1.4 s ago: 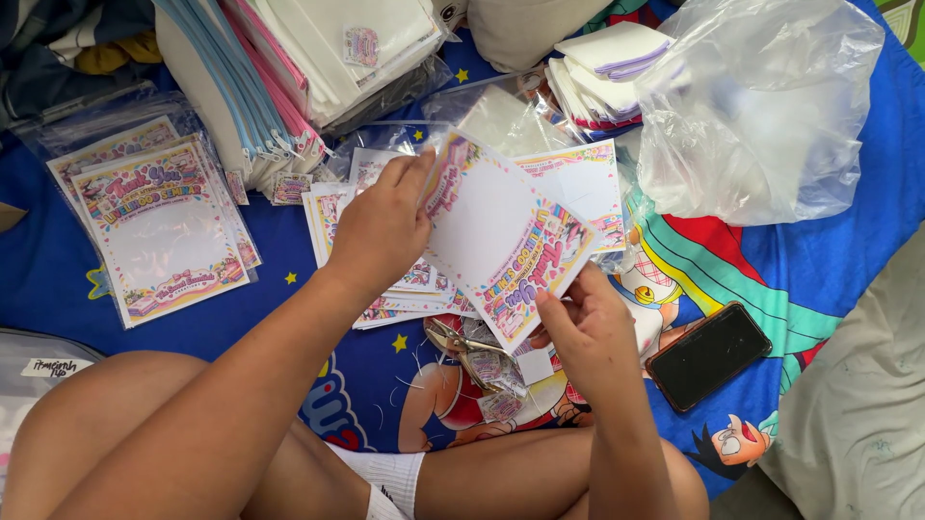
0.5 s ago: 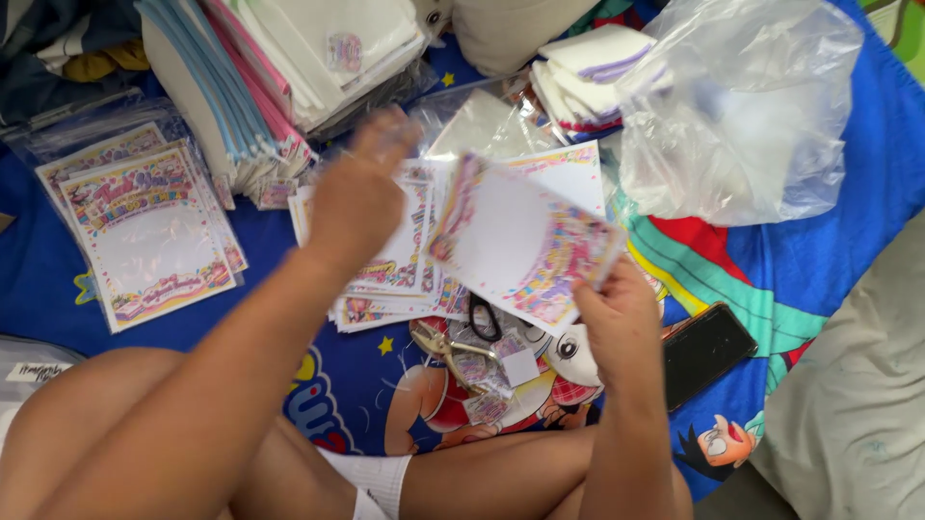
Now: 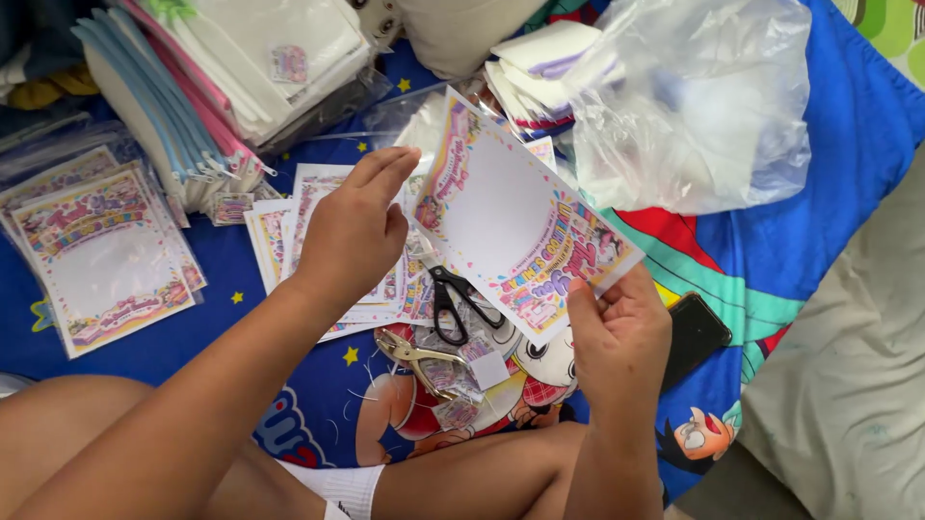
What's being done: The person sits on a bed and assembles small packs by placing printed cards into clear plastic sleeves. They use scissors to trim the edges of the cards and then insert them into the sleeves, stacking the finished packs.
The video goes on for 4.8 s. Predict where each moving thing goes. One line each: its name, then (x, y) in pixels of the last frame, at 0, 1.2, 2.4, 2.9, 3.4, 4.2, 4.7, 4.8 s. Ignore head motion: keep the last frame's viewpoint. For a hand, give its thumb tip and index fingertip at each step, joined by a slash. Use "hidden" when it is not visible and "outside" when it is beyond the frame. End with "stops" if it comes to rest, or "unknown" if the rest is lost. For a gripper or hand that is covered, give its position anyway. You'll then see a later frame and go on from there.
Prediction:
thank-you card: (517, 220) (476, 256) (470, 279) (475, 279) (483, 286) (487, 283) (482, 287) (475, 285)
clear plastic sleeve: (354, 202) (358, 221) (349, 261) (351, 259) (347, 274) (343, 257) (347, 253) (348, 248)
left hand: (389, 209)/(412, 153) (436, 261)/(437, 202) (455, 296)/(436, 236) (464, 302)/(445, 243) (458, 298)/(436, 236) (417, 282)/(435, 240) (410, 285)/(428, 229) (415, 288)/(433, 232)
right hand: (573, 281)/(589, 243) (519, 287)/(507, 262) (522, 296)/(505, 275) (529, 297)/(514, 277) (543, 305)/(522, 280) (533, 294)/(525, 267) (531, 300)/(514, 272) (528, 299)/(512, 270)

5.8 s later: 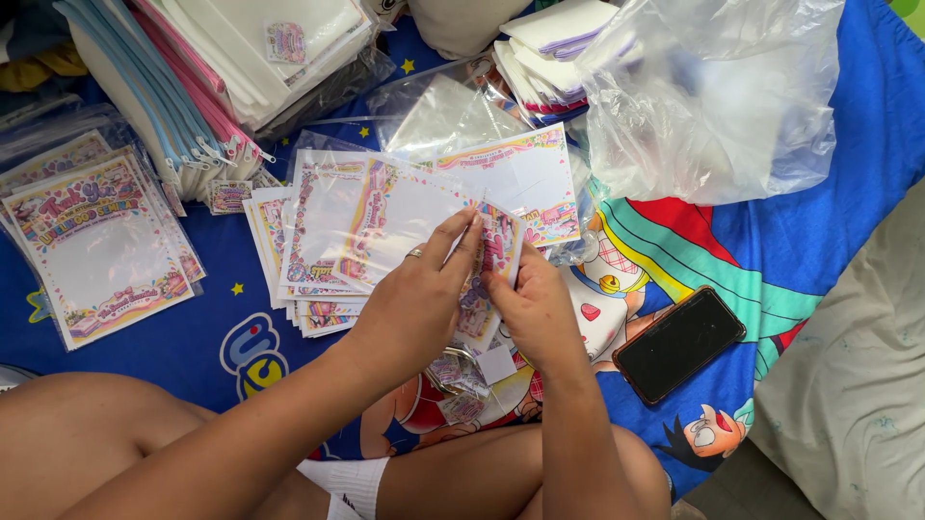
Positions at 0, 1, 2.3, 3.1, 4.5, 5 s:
thank-you card: (431, 244) (403, 228) (347, 251) (132, 279) (102, 235) (87, 237)
clear plastic sleeve: (379, 228) (391, 224) (339, 250) (127, 272) (91, 226) (79, 228)
left hand: (446, 297)/(475, 220) (466, 305)/(489, 227) (497, 333)/(524, 250) (62, 271)/(35, 260) (68, 257)/(54, 247) (181, 268)/(153, 205)
right hand: (484, 275)/(477, 243) (480, 259)/(483, 266) (477, 264)/(480, 245) (172, 244)/(203, 232) (182, 234)/(165, 183) (492, 246)/(497, 229)

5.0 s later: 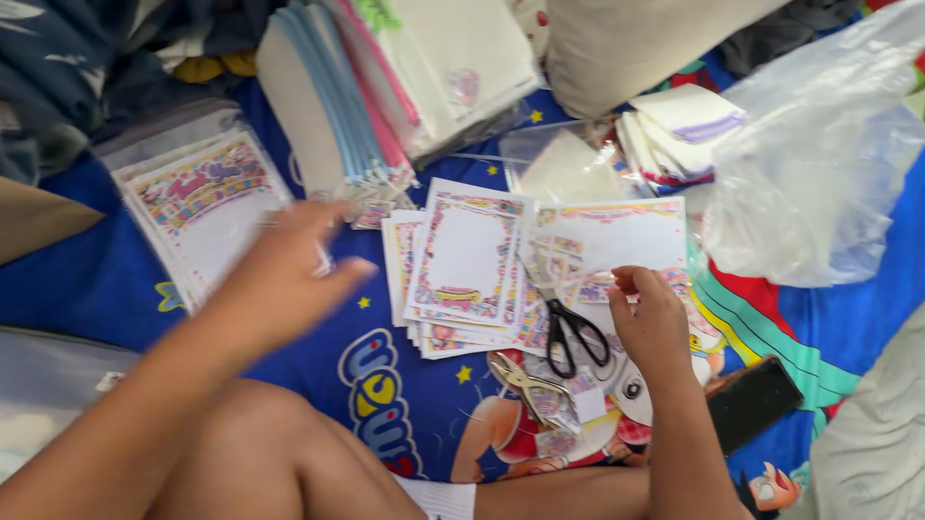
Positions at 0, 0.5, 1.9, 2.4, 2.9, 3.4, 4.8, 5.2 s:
bunch of Sweet Essentials cards: (467, 253) (465, 248) (542, 313) (553, 286) (573, 287) (602, 286) (695, 338) (735, 361)
thank-you card: hidden hidden hidden hidden hidden (519, 259) (521, 263) (452, 270)
left hand: (358, 272)/(342, 210) (469, 305)/(488, 272) (538, 311)/(547, 264) (516, 264)/(518, 253) (514, 258)/(522, 266) (517, 257)/(520, 268) (491, 260)/(486, 253) (429, 251)/(413, 228)
right hand: (613, 289)/(617, 274) (651, 281)/(677, 260) (566, 316)/(559, 293) (612, 291)/(609, 271) (615, 287)/(625, 278) (635, 284)/(644, 282) (736, 314)/(738, 309) (709, 296)/(733, 281)

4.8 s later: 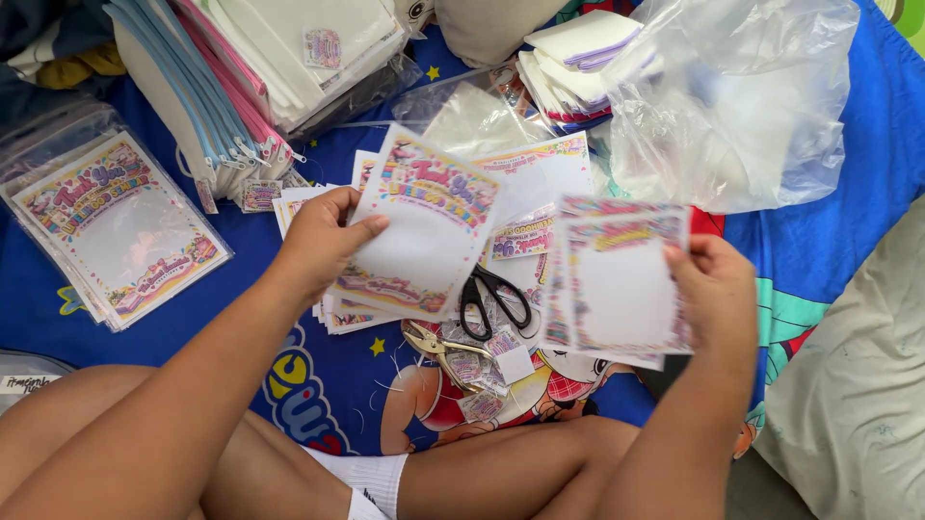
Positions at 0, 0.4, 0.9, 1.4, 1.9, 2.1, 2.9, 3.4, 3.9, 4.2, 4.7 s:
black-handled scissors: (481, 282) (481, 282) (481, 282) (481, 282) (481, 282) (475, 287) (494, 320) (606, 223) (635, 231) (523, 253) (486, 244)
bunch of Sweet Essentials cards: (622, 282) (655, 298) stops
thank-you card: (419, 224) (366, 243) (371, 237) (338, 172) (366, 160) (372, 168) (362, 150) (397, 135) (451, 200) (288, 62) (292, 74)
clear plastic sleeve: hidden (470, 140) (483, 151) (480, 205) (486, 263) (459, 260) stops
left hand: (384, 224)/(381, 219) (334, 225)/(318, 204) (335, 224)/(318, 199) (297, 161)/(291, 147) (318, 158)/(320, 131) (323, 166)/(330, 138) (316, 155)/(318, 127) (362, 211)/(357, 169) (378, 230)/(393, 195) (269, 144)/(248, 88) (261, 161)/(240, 104)
right hand: (668, 251)/(671, 245) (634, 235)/(655, 214) (546, 205)/(550, 203) (521, 273)/(521, 271) (515, 350)/(511, 348) (508, 340)/(511, 310) (526, 348)/(541, 327) (503, 258)/(525, 248) (545, 259)/(568, 251) (498, 281)/(498, 287) (463, 287)/(470, 305)

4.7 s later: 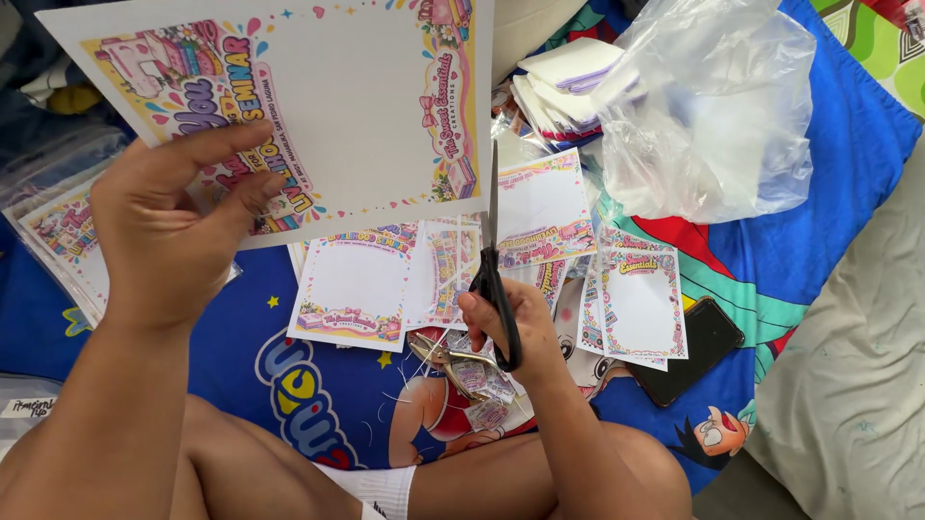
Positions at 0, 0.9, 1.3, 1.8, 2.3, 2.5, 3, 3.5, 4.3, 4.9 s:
black-handled scissors: (490, 257) (486, 255) (497, 256) (515, 273) (529, 282) (531, 283) (576, 236) (573, 229) (452, 270) (447, 266)
thank-you card: (311, 108) (315, 119) (344, 148) (371, 171) (399, 199) (403, 200) (402, 216) (438, 230) (290, 112) (305, 122)
left hand: (280, 187)/(265, 136) (284, 192)/(268, 142) (293, 210)/(282, 162) (316, 226)/(312, 177) (334, 242)/(343, 198) (340, 246)/(349, 199) (332, 259)/(353, 217) (340, 244)/(355, 211) (282, 192)/(270, 139) (294, 202)/(287, 150)
right hand: (463, 299)/(469, 316) (458, 296)/(467, 318) (462, 295)/(474, 316) (472, 290)/(473, 305) (488, 292)/(490, 299) (491, 293)/(490, 297) (540, 270)/(525, 270) (504, 270)/(508, 247) (437, 312)/(448, 323) (433, 310)/(445, 322)

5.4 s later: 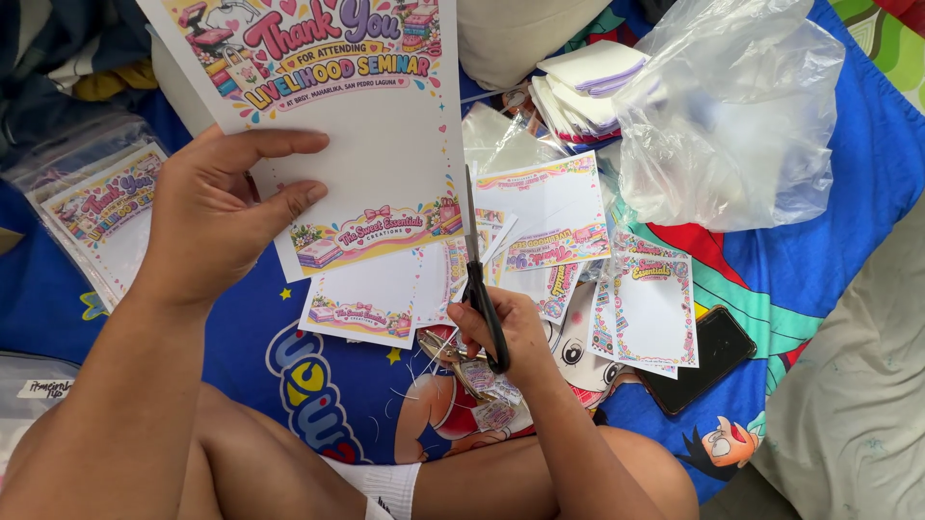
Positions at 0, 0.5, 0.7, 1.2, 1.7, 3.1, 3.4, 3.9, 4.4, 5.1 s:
black-handled scissors: (474, 266) (477, 263) (481, 262) (483, 265) (486, 265) (501, 279) (509, 287) (517, 296) (524, 298) (526, 299)
thank-you card: (340, 118) (350, 133) (366, 148) (362, 147) (373, 157) (401, 187) (415, 206) (431, 222) (439, 237) (447, 246)
left hand: (323, 197)/(319, 145) (329, 205)/(325, 155) (341, 213)/(342, 162) (340, 212)/(339, 161) (347, 219)/(348, 170) (364, 237)/(373, 193) (375, 251)/(386, 207) (387, 266)/(401, 228) (395, 278)/(413, 241) (398, 283)/(418, 249)
right hand: (451, 308)/(460, 321) (451, 305)/(459, 323) (455, 302)/(461, 322) (454, 311)/(463, 324) (457, 310)/(464, 322) (463, 300)/(463, 311) (471, 300)/(471, 302) (484, 302)/(476, 289) (485, 305)/(485, 288) (496, 294)/(490, 288)

